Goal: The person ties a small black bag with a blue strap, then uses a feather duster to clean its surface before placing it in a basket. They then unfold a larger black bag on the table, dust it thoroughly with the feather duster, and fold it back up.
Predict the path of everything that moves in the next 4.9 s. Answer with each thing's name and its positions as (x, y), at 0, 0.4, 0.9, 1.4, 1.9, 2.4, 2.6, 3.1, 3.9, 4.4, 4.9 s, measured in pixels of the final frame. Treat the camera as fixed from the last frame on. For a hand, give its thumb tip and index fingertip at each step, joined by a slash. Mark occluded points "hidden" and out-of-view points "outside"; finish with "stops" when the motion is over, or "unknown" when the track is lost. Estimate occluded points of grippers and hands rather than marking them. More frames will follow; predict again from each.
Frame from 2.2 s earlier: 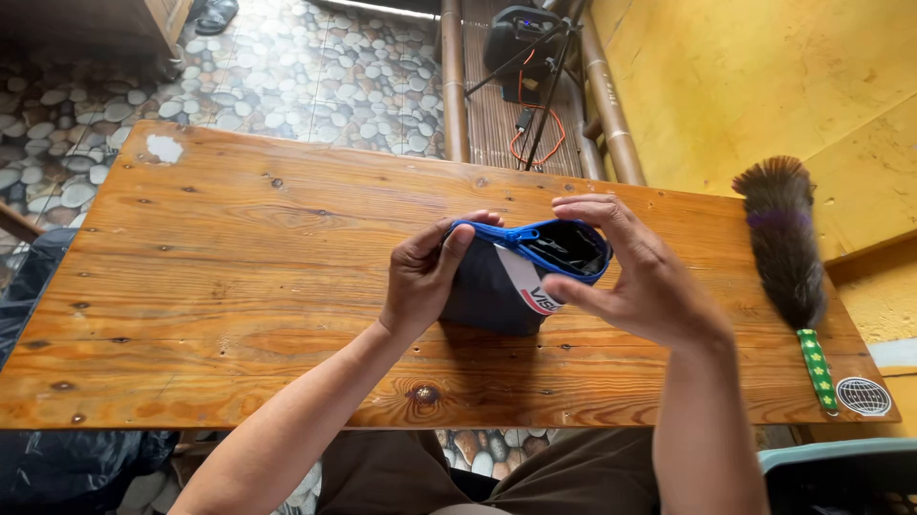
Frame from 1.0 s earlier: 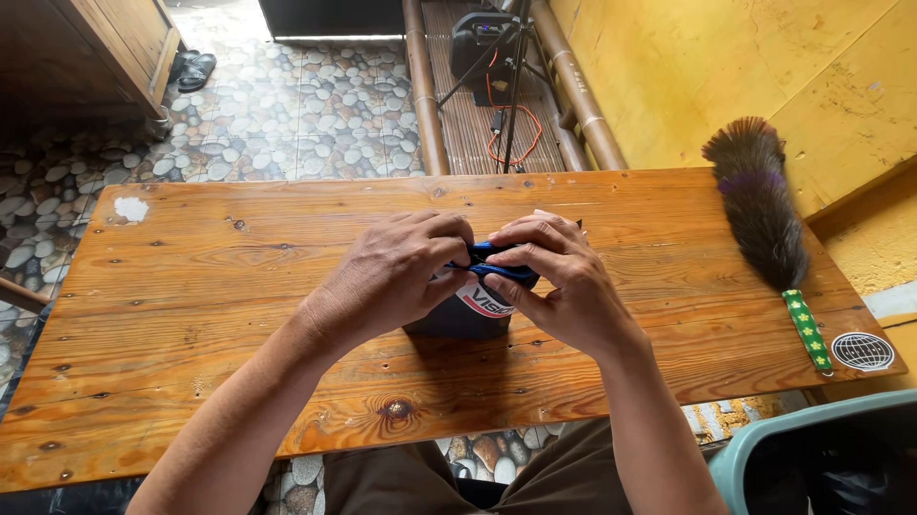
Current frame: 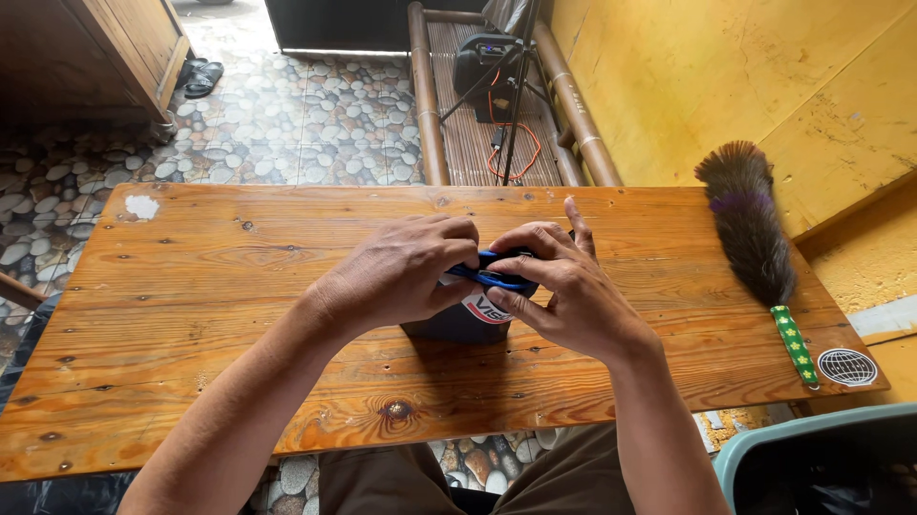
left hand: (471, 289)/(463, 278) (467, 285)/(459, 284) (468, 281)/(460, 275) (468, 275)/(469, 253) (468, 273)/(463, 265) (469, 273)/(460, 261) (460, 282)/(452, 260) (426, 255)/(428, 256) (464, 282)/(458, 265) stops
right hand: (490, 295)/(490, 276) (492, 281)/(489, 277) (491, 270)/(491, 243) (491, 270)/(491, 234) (488, 284)/(487, 262) (485, 283)/(476, 255) (481, 281)/(477, 265) (484, 278)/(479, 266) (483, 277)/(477, 262) (481, 283)/(480, 260) (484, 281)/(480, 254)

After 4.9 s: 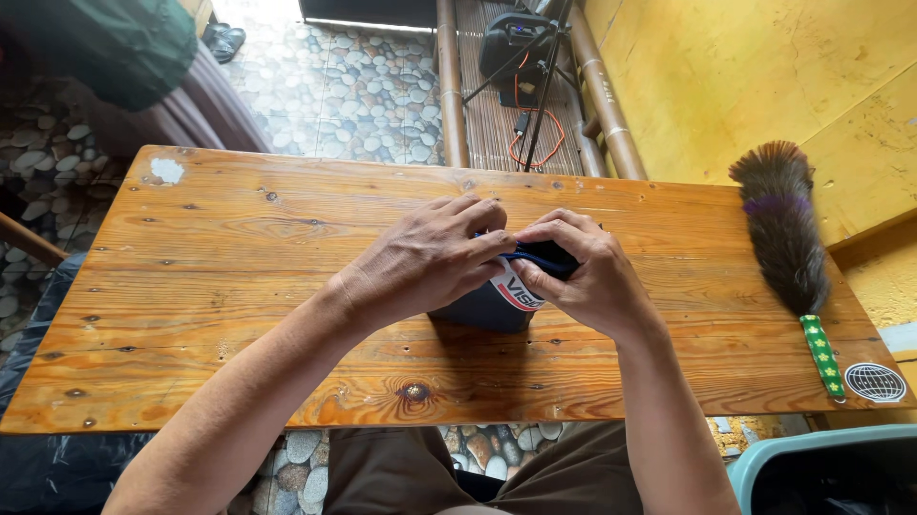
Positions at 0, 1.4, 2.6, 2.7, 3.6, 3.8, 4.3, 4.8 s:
left hand: (503, 267)/(500, 250) (500, 260)/(491, 245) (461, 237)/(467, 226) (465, 231)/(472, 229) (453, 234)/(465, 243) (451, 231)/(471, 241) (469, 227)/(494, 242) (499, 223)/(519, 232)
right hand: (518, 269)/(516, 241) (518, 256)/(520, 241) (517, 256)/(514, 240) (516, 257)/(515, 240) (516, 258)/(515, 241) (517, 258)/(516, 242) (516, 259)/(515, 242) (521, 262)/(536, 195)

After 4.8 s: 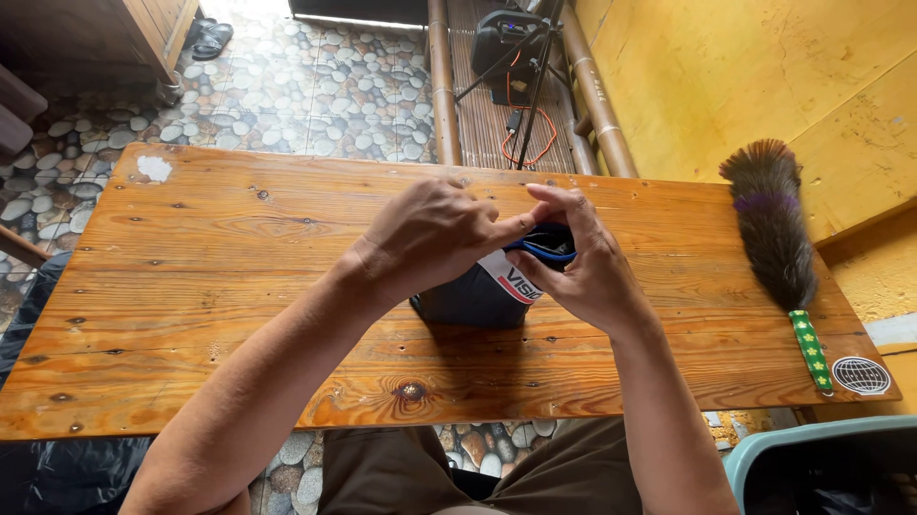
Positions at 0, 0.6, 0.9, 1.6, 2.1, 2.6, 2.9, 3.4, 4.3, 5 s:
small black pouch with blue zipper: (481, 283) (500, 292) (503, 291) (505, 300) (506, 300) (503, 301) (502, 301) (500, 292) (493, 287) (495, 277)
left hand: (493, 220)/(514, 230) (524, 247)/(520, 246) (532, 248)/(536, 231) (542, 254)/(525, 250) (536, 255)/(519, 253) (529, 255)/(513, 254) (533, 257)/(519, 247) (534, 247)/(532, 226) (527, 242)/(532, 225) (499, 225)/(512, 225)
right hand: (516, 259)/(531, 192) (521, 262)/(558, 227) (532, 268)/(557, 238) (555, 267)/(555, 248) (545, 260)/(550, 229) (549, 256)/(553, 240) (551, 256)/(553, 245) (550, 253)/(554, 248) (544, 241)/(543, 233) (548, 242)/(545, 233)

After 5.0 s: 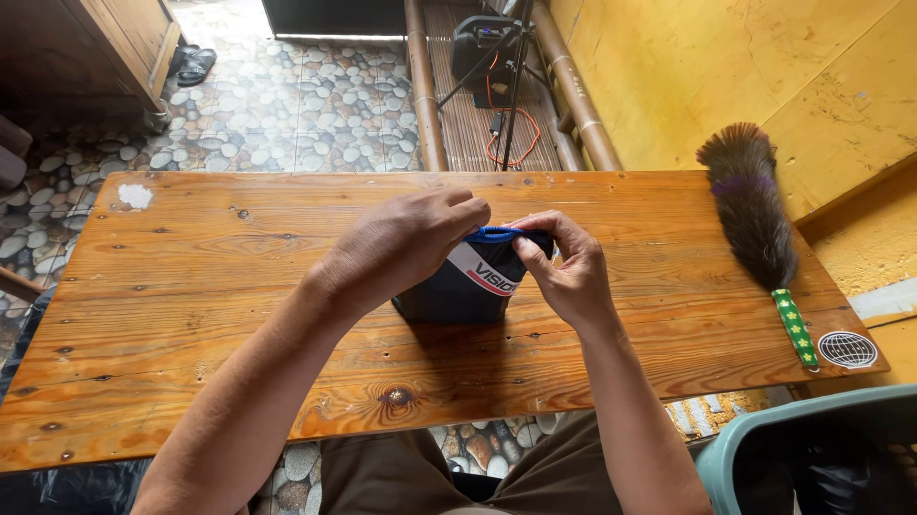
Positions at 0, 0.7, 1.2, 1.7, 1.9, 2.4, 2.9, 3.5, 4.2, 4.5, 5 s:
small black pouch with blue zipper: (467, 279) (467, 282) (471, 283) (475, 292) (475, 279) (481, 249) (512, 235) (484, 244) (483, 242) (489, 240) (497, 235)
feather duster with green handle: (759, 236) (759, 236) (759, 236) (759, 236) (759, 236) (759, 236) (759, 236) (759, 236) (759, 236) (751, 219) (680, 229)
left hand: (466, 228)/(479, 227) (458, 231)/(493, 231) (486, 223)/(531, 222) (524, 239)/(552, 220) (515, 216)/(513, 170) (465, 233)/(450, 224) (465, 227)/(452, 203) (453, 200)/(447, 212) (435, 198)/(433, 224) (443, 191)/(442, 215) (439, 185)/(451, 215)
right hand: (518, 241)/(514, 232) (518, 242)/(516, 225) (517, 247)/(534, 198) (518, 253)/(532, 223) (517, 242)/(527, 221) (537, 215)/(543, 199) (544, 212)/(557, 205) (536, 228)/(541, 240) (544, 223)/(545, 240) (727, 259)/(774, 246) (703, 283)/(716, 261)

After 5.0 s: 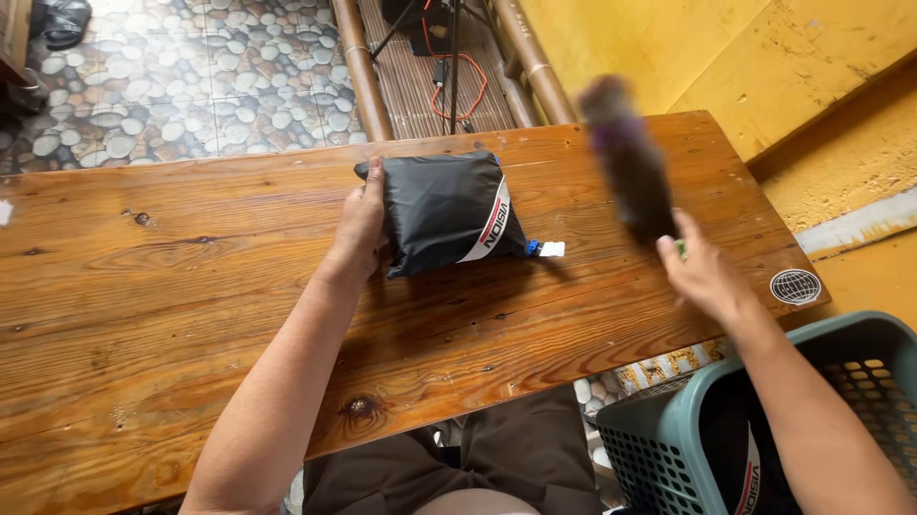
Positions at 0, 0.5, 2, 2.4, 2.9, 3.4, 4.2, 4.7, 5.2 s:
small black pouch with blue zipper: (447, 212) (428, 222) (517, 235) (514, 235) (514, 235) (438, 193) (418, 204) (436, 183) (438, 189)
feather duster with green handle: (639, 186) (506, 237) (505, 311) (516, 270) (704, 173) stops
left hand: (375, 159)/(393, 191) (331, 162)/(396, 187) (467, 287)/(477, 246) (451, 271)/(479, 276) (453, 278)/(485, 260) (379, 159)/(371, 149) (356, 156)/(360, 175) (395, 183)/(382, 196) (381, 174)/(378, 184)
right hand: (663, 240)/(674, 214) (599, 338)/(581, 285) (610, 389)/(583, 329) (619, 352)/(597, 302) (716, 236)/(731, 227) (468, 182)/(477, 149) (447, 182)/(461, 178) (474, 168)/(481, 165) (470, 167)/(479, 162)

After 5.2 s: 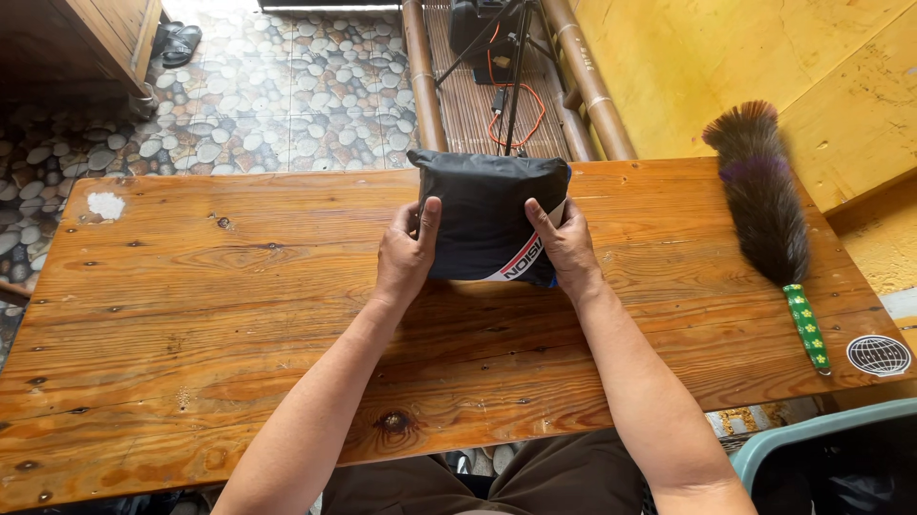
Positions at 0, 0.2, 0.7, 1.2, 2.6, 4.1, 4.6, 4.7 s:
small black pouch with blue zipper: (490, 219) (486, 223) (480, 228) (472, 235) (539, 263) (510, 218) (483, 229) (487, 213)
feather duster with green handle: (771, 226) (771, 226) (771, 226) (766, 225) (693, 246) (813, 230) stops
left hand: (436, 200)/(433, 209) (440, 197)/(441, 214) (438, 199)/(432, 214) (437, 201)/(435, 219) (470, 286)/(497, 247) (473, 231)/(460, 212) (428, 195)/(419, 196) (415, 193)/(412, 200)
right hand: (522, 199)/(531, 194) (518, 202)/(529, 197) (559, 193)/(580, 178) (786, 300)/(806, 297) (784, 350)/(781, 318) (651, 198)/(641, 166) (559, 214)/(548, 209) (579, 196)/(548, 185)

